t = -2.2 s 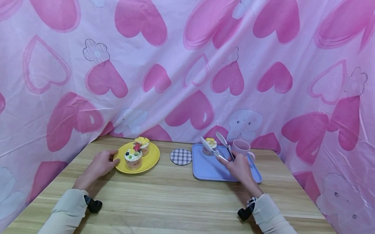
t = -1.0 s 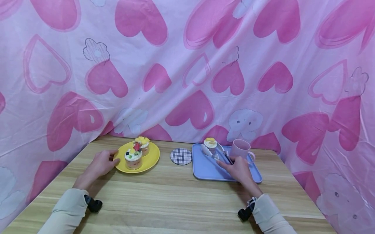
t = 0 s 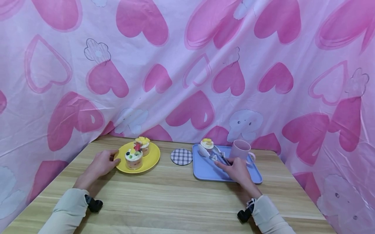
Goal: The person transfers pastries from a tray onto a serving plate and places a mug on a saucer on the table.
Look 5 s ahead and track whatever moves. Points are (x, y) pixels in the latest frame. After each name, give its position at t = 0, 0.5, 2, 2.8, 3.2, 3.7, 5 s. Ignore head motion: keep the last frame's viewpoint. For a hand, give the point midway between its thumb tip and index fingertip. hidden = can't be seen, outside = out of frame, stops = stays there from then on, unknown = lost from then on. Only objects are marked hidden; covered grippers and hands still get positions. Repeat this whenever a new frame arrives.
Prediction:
metal tongs with white tips: (219, 159) (217, 158) (212, 160) (209, 159) (205, 158) (198, 160) (182, 160)
cupcake with white cream and yellow topping: (207, 146) (205, 145) (198, 148) (195, 146) (191, 146) (183, 148) (168, 150)
right hand: (220, 167) (218, 164) (214, 163) (212, 161) (208, 161) (201, 162) (185, 161)

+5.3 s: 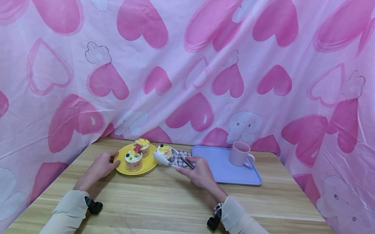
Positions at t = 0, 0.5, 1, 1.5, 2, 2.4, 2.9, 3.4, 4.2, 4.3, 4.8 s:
metal tongs with white tips: (178, 162) (174, 161) (168, 161) (165, 161) (168, 163) (167, 163) (170, 164) (177, 161) (182, 160) (183, 159) (195, 165)
cupcake with white cream and yellow topping: (164, 152) (159, 152) (154, 151) (152, 150) (148, 151) (147, 153) stops
right hand: (181, 163) (175, 164) (170, 163) (168, 163) (170, 164) (170, 167) (173, 167) (180, 165) (184, 162) (185, 162) (198, 168)

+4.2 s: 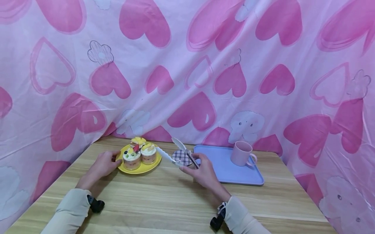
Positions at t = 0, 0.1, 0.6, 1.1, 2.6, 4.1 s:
metal tongs with white tips: (185, 159) (185, 159) (197, 164) (210, 166) (228, 182) (228, 183)
left hand: (119, 157) (119, 157) (119, 157) (119, 157) (119, 158) (119, 145)
right hand: (186, 162) (187, 161) (200, 167) (213, 169) (229, 182) (241, 159)

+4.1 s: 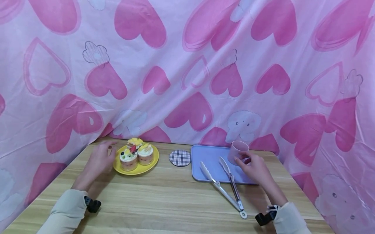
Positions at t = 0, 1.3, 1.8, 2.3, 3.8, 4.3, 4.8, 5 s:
pink mug: (238, 152) (238, 152) (238, 152) (237, 152) hidden hidden (233, 147) (232, 145)
left hand: (116, 146) (173, 153) (172, 166) stops
right hand: (237, 159) (249, 147) (247, 151) (245, 156) unknown

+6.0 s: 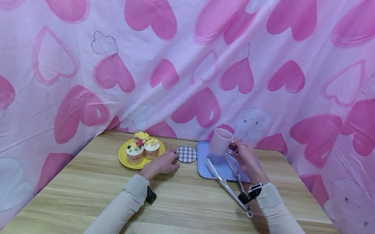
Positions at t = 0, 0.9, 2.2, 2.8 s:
pink mug: (221, 142) (205, 142) (187, 144) (188, 145)
right hand: (234, 141) (216, 139) (198, 141) (197, 142)

